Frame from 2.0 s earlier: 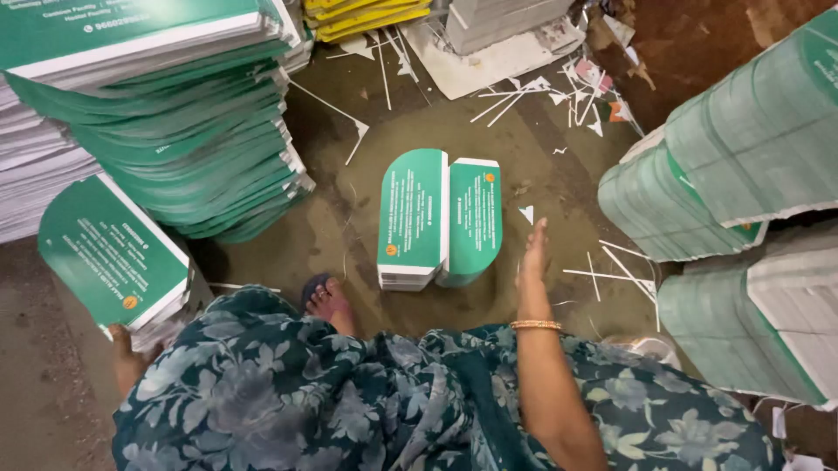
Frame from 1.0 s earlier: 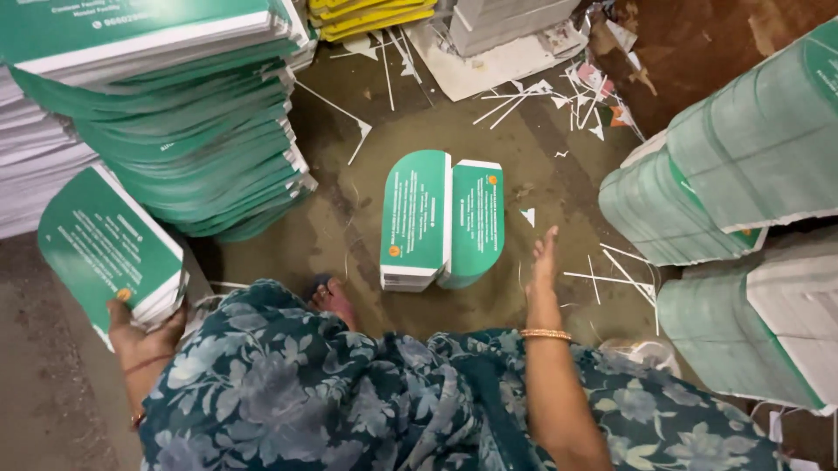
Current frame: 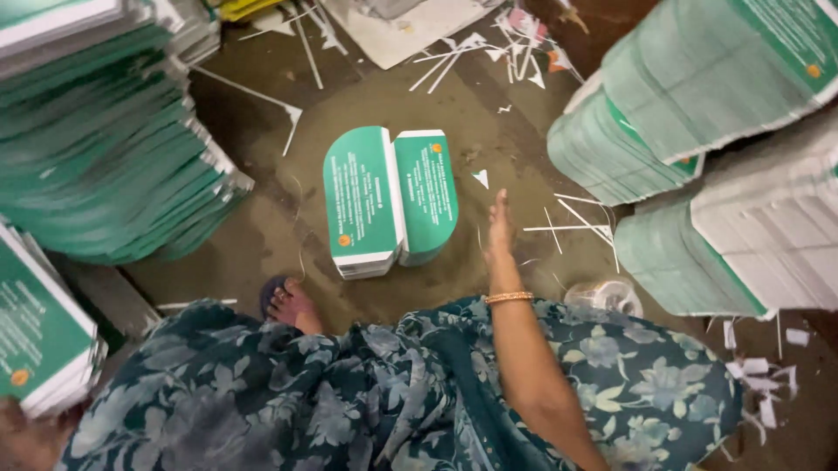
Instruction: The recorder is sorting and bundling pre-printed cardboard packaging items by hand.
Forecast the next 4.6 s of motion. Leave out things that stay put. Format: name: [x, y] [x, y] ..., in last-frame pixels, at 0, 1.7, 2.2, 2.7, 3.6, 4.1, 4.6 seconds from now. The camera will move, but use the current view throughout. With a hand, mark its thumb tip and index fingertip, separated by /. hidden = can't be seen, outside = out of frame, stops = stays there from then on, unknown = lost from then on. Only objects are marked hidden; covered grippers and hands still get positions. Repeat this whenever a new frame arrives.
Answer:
thick bundle of green printed cardboard blanks: [33, 327] [16, 349] hidden hidden [370, 176] [369, 175] [365, 183]
left hand: outside [44, 433]/[36, 413] unknown
right hand: [501, 194]/[499, 197] [497, 197]/[498, 203] [507, 196]/[505, 200] [406, 174]/[388, 172] [439, 210]/[437, 145] [431, 184]/[433, 139] [426, 172]/[437, 141]

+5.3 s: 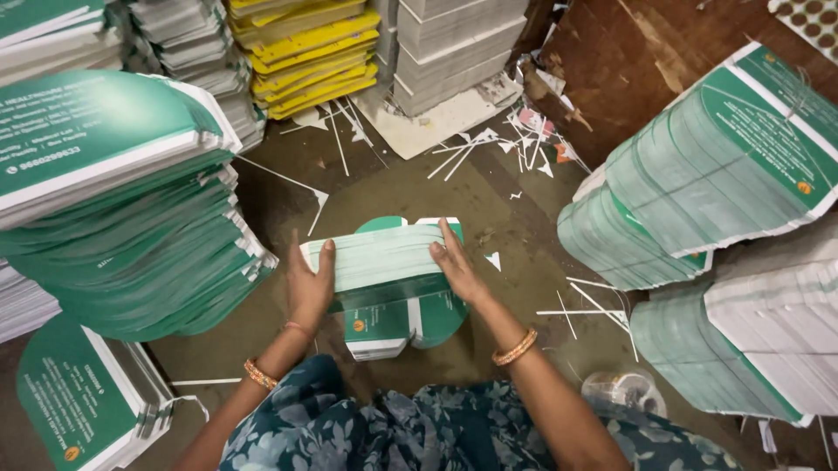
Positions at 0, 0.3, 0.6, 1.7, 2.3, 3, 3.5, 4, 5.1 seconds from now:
thick bundle of green printed cardboard blanks: [381, 264] [376, 263] [362, 261] [368, 261] [500, 255] [441, 255] [435, 255] [428, 251] [429, 277]
left hand: [330, 241]/[292, 228] [332, 244]/[292, 229] [326, 241]/[303, 237] [346, 306]/[319, 254] [477, 172]/[447, 123] [371, 232]/[346, 213] [374, 245]/[363, 243] [377, 244]/[358, 257] [179, 453]/[198, 444]
right hand: [436, 244]/[445, 218] [412, 240]/[439, 178] [370, 295]/[381, 212] [392, 294]/[379, 226] [524, 251]/[516, 241] [464, 252]/[461, 251] [462, 249]/[474, 259] [466, 240]/[457, 249] [523, 247]/[519, 251]

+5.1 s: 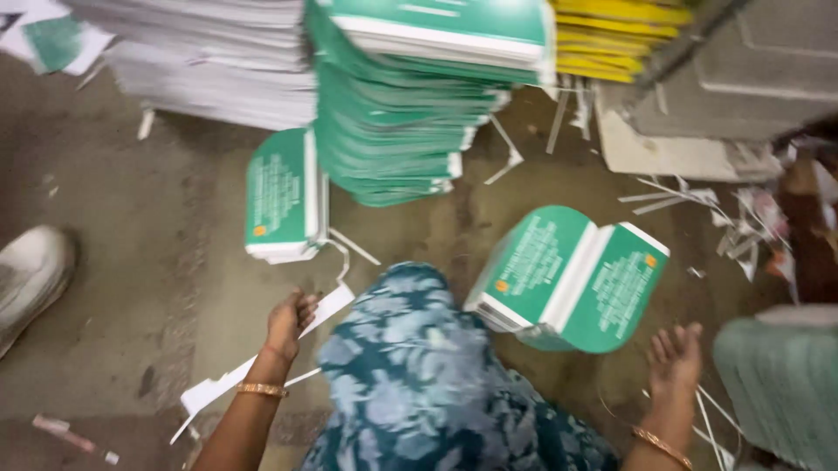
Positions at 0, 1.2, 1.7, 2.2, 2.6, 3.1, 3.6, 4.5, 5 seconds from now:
thick bundle of green printed cardboard blanks: [283, 194] [283, 194] [283, 194] [283, 194] [283, 194] [275, 196] [279, 198] [271, 184] [251, 209]
long white paper offcut strip: [262, 356] [262, 356] [262, 356] [247, 373] [118, 398] hidden hidden [295, 271] [295, 271]
left hand: [296, 286]/[307, 290] [325, 235]/[338, 239] [347, 256]/[352, 260] [353, 346]/[341, 353] [295, 346]/[296, 350] [243, 226]/[259, 232] [255, 226]/[265, 234] [245, 211]/[258, 209] [221, 249]/[234, 242]
right hand: [697, 328]/[676, 328] [715, 342]/[704, 342] [703, 355]/[690, 354] [691, 343]/[679, 342] [681, 344]/[672, 343] [683, 365]/[673, 361] [679, 364]/[670, 359] [675, 358]/[666, 353] [680, 354]/[671, 350]

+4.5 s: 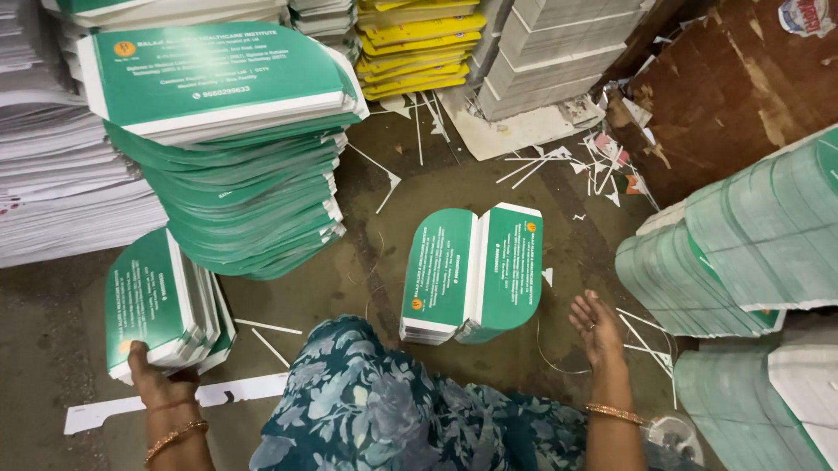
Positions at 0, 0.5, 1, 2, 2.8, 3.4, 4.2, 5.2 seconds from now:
thick bundle of green printed cardboard blanks: [153, 304] [137, 342] [210, 333] [528, 255] [522, 248] [541, 254] [526, 248] [436, 254]
left hand: [135, 344]/[153, 334] [119, 399]/[136, 381] [166, 435]/[180, 398] [496, 265]/[507, 213] [503, 214]/[489, 197] [583, 255]/[578, 172] [549, 286]/[544, 227] [440, 248]/[436, 248]
right hand: [591, 295]/[585, 292] [592, 290]/[587, 288] [502, 252]/[489, 248] [601, 297]/[612, 246] [607, 256]/[612, 231] [609, 259]/[611, 237] [638, 245]/[628, 228] [567, 244]/[558, 242]

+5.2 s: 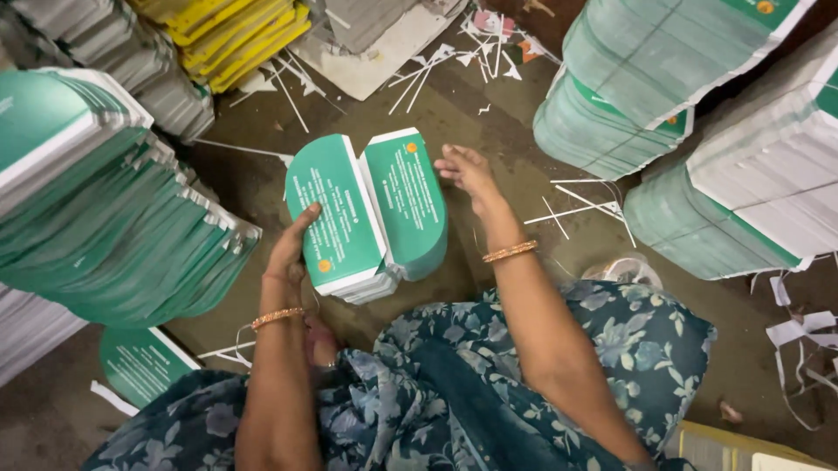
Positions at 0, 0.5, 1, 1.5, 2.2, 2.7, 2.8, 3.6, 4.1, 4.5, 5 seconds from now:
thick bundle of green printed cardboard blanks: [335, 213] [344, 212] [341, 197] [358, 212] stops
thin bundle of green printed cardboard blanks: [144, 364] [144, 364] [144, 364] [144, 364] [144, 364] [144, 364] [144, 364] [155, 369] [144, 362] [127, 361] [57, 462]
left hand: [316, 207]/[326, 208] [326, 201]/[333, 211] [278, 196]/[319, 203] [293, 194]/[338, 195] [270, 140]/[269, 123] [60, 443]/[79, 433] [131, 462]/[143, 457] [180, 415]/[185, 406] [153, 406]/[166, 396] [135, 394]/[149, 392] outside
right hand: [445, 149]/[443, 151] [440, 162]/[440, 166] [427, 164]/[425, 177] [421, 160]/[421, 168] [472, 134]/[473, 140] [478, 162]/[481, 171] [486, 164]/[488, 172] [526, 196]/[531, 206] [533, 196]/[536, 203] [523, 198]/[528, 204] [527, 198]/[528, 200]

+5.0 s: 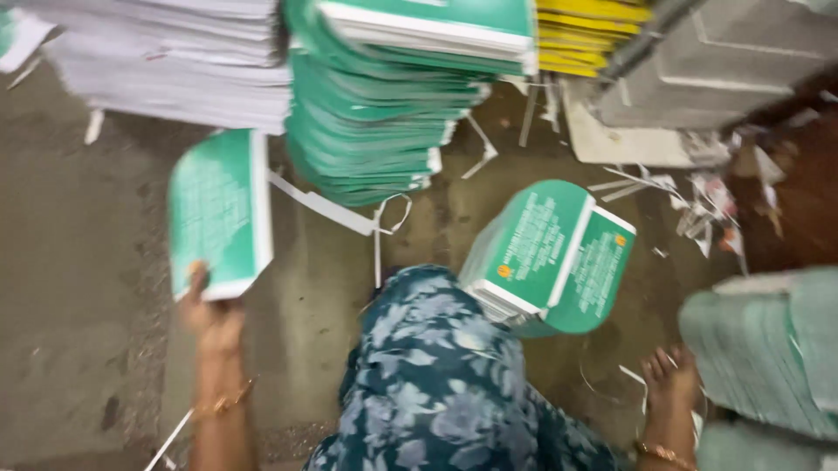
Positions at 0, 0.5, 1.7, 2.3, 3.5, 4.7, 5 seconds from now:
thin bundle of green printed cardboard blanks: [220, 213] [509, 168] [597, 236] [591, 247] [605, 264] [629, 272] [629, 272]
left hand: [202, 266]/[199, 255] [462, 201]/[451, 197] [575, 179]/[569, 185] [565, 190]/[568, 190] [548, 229]/[528, 224] [549, 216]/[518, 199] [548, 242]/[533, 226]
right hand: [689, 346]/[673, 344] outside/[785, 248] [631, 271]/[692, 234] [631, 261]/[649, 238] [634, 273]/[625, 278] [611, 261]/[619, 258] [587, 265]/[597, 258]

